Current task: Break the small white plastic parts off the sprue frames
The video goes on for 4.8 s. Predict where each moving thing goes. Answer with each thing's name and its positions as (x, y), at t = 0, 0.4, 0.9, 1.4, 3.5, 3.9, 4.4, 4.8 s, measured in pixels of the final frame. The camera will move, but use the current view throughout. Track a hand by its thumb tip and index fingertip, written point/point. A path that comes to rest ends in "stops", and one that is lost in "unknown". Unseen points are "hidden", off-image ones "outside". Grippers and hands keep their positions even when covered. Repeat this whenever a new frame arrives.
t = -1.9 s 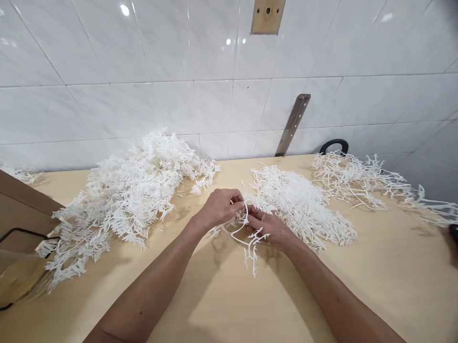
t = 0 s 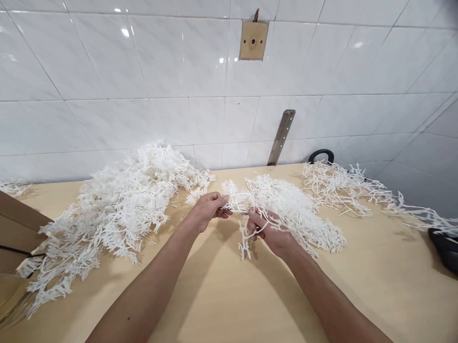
white plastic sprue frame with small sprigs: (248, 213) (244, 217) (242, 221) (231, 230) (221, 230) (228, 228) stops
left hand: (232, 198)/(225, 205) (223, 194)/(217, 198) (224, 207)/(222, 203) (214, 200)/(214, 196) (231, 213)/(226, 209) (238, 211)/(231, 210) (240, 211)/(234, 212) (239, 206)/(231, 217)
right hand: (249, 212)/(250, 224) (249, 214)/(240, 220) (249, 212)/(246, 227) (227, 234)/(223, 240) (224, 246)/(223, 252) (251, 210)/(251, 209) (248, 210)/(247, 217) (250, 205)/(249, 215)

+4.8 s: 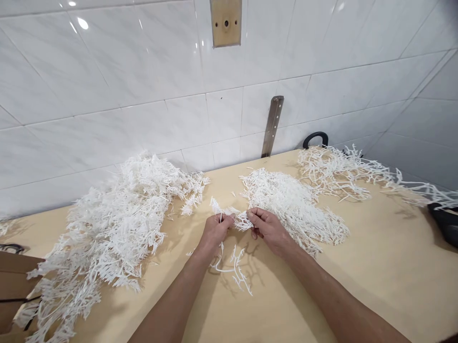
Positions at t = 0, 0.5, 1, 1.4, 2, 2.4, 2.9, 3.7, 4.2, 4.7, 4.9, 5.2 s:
left hand: (237, 215)/(230, 226) (237, 223)/(232, 226) (232, 217)/(226, 222) (232, 216)/(222, 222) (226, 215)/(223, 221) (232, 216)/(228, 221) (236, 222)/(230, 226) (239, 223)/(227, 231) (235, 223)/(227, 230) (234, 223)/(231, 229) stops
right hand: (248, 213)/(248, 221) (247, 215)/(246, 220) (245, 217)/(242, 214) (233, 223)/(230, 219) (230, 217)/(231, 215) (235, 216)/(235, 221) (237, 218)/(234, 221) (239, 221)/(237, 223) (249, 206)/(247, 208) (239, 221)/(234, 223) (240, 221)/(235, 224) (241, 223)/(238, 227)

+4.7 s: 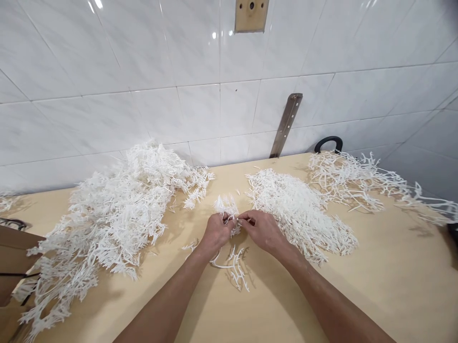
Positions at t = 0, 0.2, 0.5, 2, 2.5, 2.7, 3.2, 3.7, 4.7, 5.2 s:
left hand: (238, 221)/(234, 227) (237, 221)/(234, 227) (235, 223)/(234, 229) (234, 218)/(231, 225) (234, 214)/(227, 222) (233, 213)/(228, 220) (230, 211)/(227, 219) (234, 212)/(228, 221) (232, 211)/(231, 219) (235, 211)/(232, 219)
right hand: (243, 220)/(237, 222) (244, 220)/(238, 223) (244, 222)/(241, 225) (241, 220)/(241, 226) (253, 202)/(248, 211) (240, 213)/(239, 218) (238, 217)/(240, 227) (236, 218)/(238, 224) (239, 218)/(240, 224) (239, 221)/(238, 225)

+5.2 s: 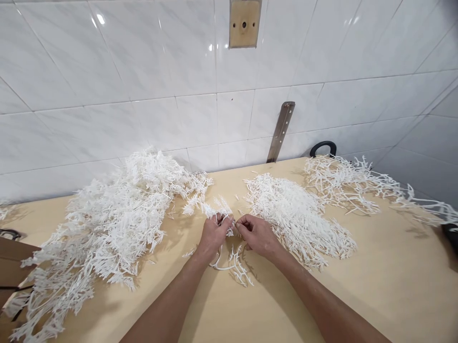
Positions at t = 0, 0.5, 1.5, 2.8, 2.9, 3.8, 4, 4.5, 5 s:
left hand: (234, 216)/(231, 225) (237, 222)/(230, 227) (233, 228)/(228, 232) (233, 217)/(228, 222) (232, 216)/(228, 221) (236, 219)/(230, 223) (236, 220)/(230, 223) stops

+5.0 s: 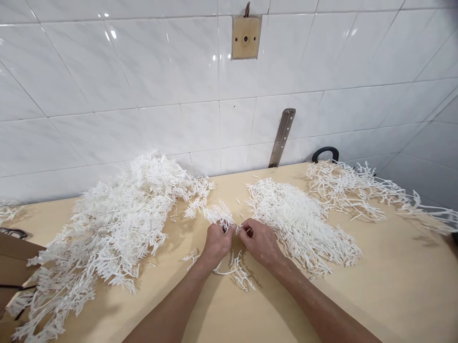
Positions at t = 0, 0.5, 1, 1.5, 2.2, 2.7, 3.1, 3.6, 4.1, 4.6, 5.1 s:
right hand: (244, 229)/(244, 235) (242, 229)/(240, 226) (241, 225)/(238, 228) (242, 229)/(238, 233) (243, 229)/(240, 234) (247, 225)/(247, 228) (249, 212)/(249, 219) (245, 229)/(241, 232) (246, 229)/(244, 232) (285, 194)/(278, 199) (239, 225)/(240, 228)

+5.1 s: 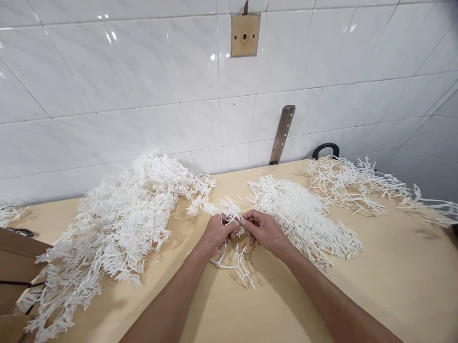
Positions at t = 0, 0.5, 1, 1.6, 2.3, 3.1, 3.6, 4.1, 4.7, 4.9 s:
right hand: (241, 220)/(242, 223) (247, 215)/(249, 222) (246, 215)/(248, 217) (246, 215)/(249, 214) (243, 215)/(245, 218) (241, 220)/(243, 223) (240, 224)/(246, 229) stops

